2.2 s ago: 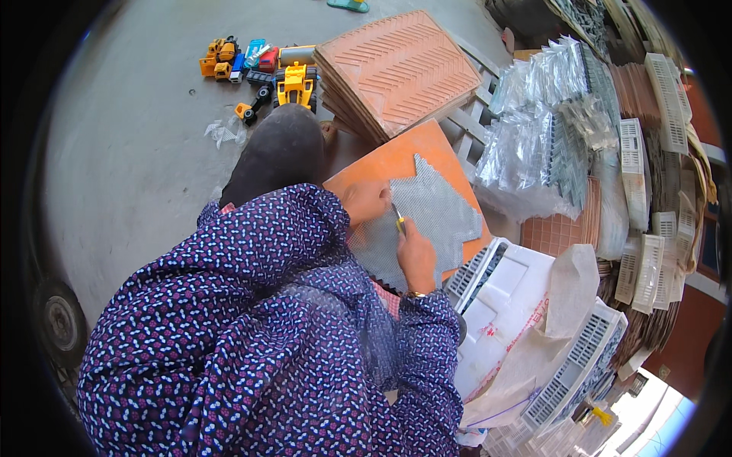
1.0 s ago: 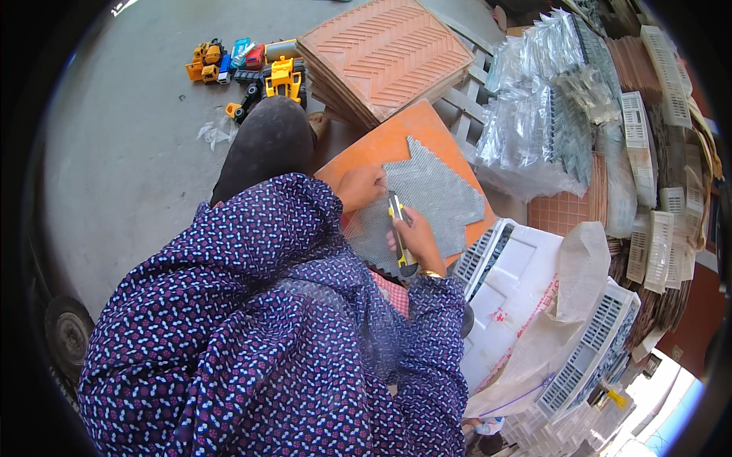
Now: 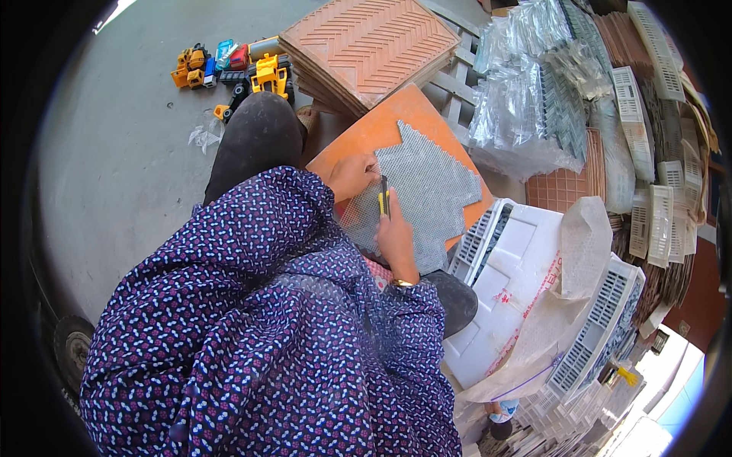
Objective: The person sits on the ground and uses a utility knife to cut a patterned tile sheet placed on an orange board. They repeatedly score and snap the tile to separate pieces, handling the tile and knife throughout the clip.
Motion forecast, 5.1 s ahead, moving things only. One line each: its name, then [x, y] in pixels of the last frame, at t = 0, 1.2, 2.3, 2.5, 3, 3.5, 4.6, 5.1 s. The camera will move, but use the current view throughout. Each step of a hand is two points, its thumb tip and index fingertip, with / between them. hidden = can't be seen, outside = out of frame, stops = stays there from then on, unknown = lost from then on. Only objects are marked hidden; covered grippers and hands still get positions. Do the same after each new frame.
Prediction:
yellow and black utility knife: [384, 206] [359, 210] [399, 195] [422, 187] [423, 196] [411, 225] [387, 154] [382, 159]
grey mesh-backed mosaic tile sheet: [416, 194] [412, 193] [411, 188] [407, 186] [401, 175] [407, 184] [417, 186] [416, 188]
left hand: [376, 177]/[372, 176] [373, 174]/[368, 172] [321, 180]/[322, 179] [318, 200]/[316, 199] [326, 168]/[319, 165] [361, 119]/[357, 119] [379, 135]/[380, 137] [382, 135]/[378, 136]
right hand: [386, 216]/[396, 188] [357, 222]/[370, 197] [383, 207]/[406, 200] [410, 200]/[422, 198] [421, 208]/[426, 204] [393, 229]/[405, 229] [386, 166]/[401, 143] [380, 175]/[396, 150]

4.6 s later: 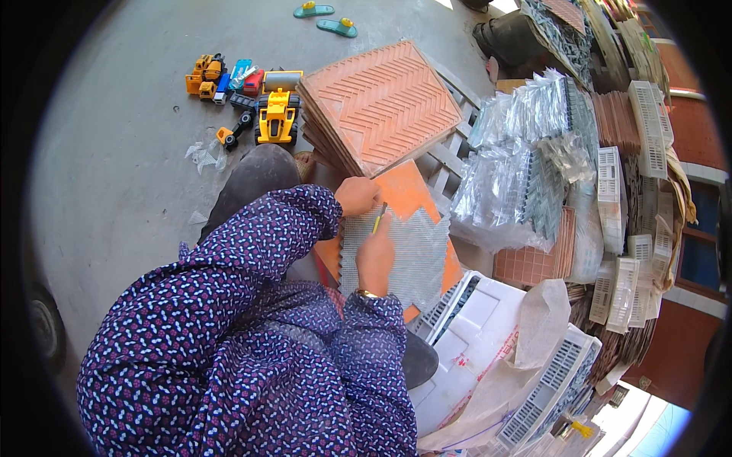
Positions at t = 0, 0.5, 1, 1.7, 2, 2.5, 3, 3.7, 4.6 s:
yellow and black utility knife: [377, 223] [372, 228] [382, 229] [363, 239] [363, 242] [356, 256] [351, 251] [336, 238] [331, 228]
left hand: [372, 201]/[372, 202] [374, 202]/[370, 201] [377, 201]/[373, 200] [373, 199]/[371, 199] [374, 199]/[372, 198] [372, 198]/[371, 196] [371, 197]/[370, 195] [366, 194]/[364, 192] [361, 185]/[359, 181]
right hand: [375, 234]/[392, 215] [368, 242]/[387, 220] [372, 242]/[392, 223] [355, 252]/[379, 230] [356, 251]/[376, 231] [353, 250]/[372, 232] [349, 247]/[369, 231] [334, 237]/[356, 222] [329, 227]/[350, 211]

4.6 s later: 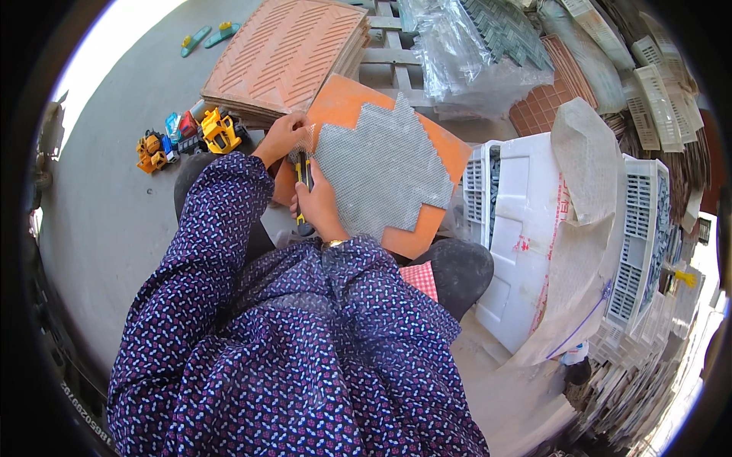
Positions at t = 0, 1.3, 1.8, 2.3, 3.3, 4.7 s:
yellow and black utility knife: [303, 185] [292, 181] [284, 175] [277, 187] [277, 186] [430, 220]
grey mesh-backed mosaic tile sheet: [377, 168] [373, 170] [376, 164] [368, 167] stops
small scrap of mesh backing: hidden hidden [302, 135] [292, 137] [252, 102] hidden
left hand: [309, 130]/[306, 128] [299, 138]/[297, 132] [294, 137]/[293, 131] [289, 136]/[287, 132] [246, 105]/[245, 96] [333, 224]/[361, 207]
right hand: [299, 185]/[313, 159] [289, 180]/[304, 157] [280, 175]/[296, 153] [274, 184]/[289, 160] [276, 197]/[283, 167] [432, 210]/[434, 213]

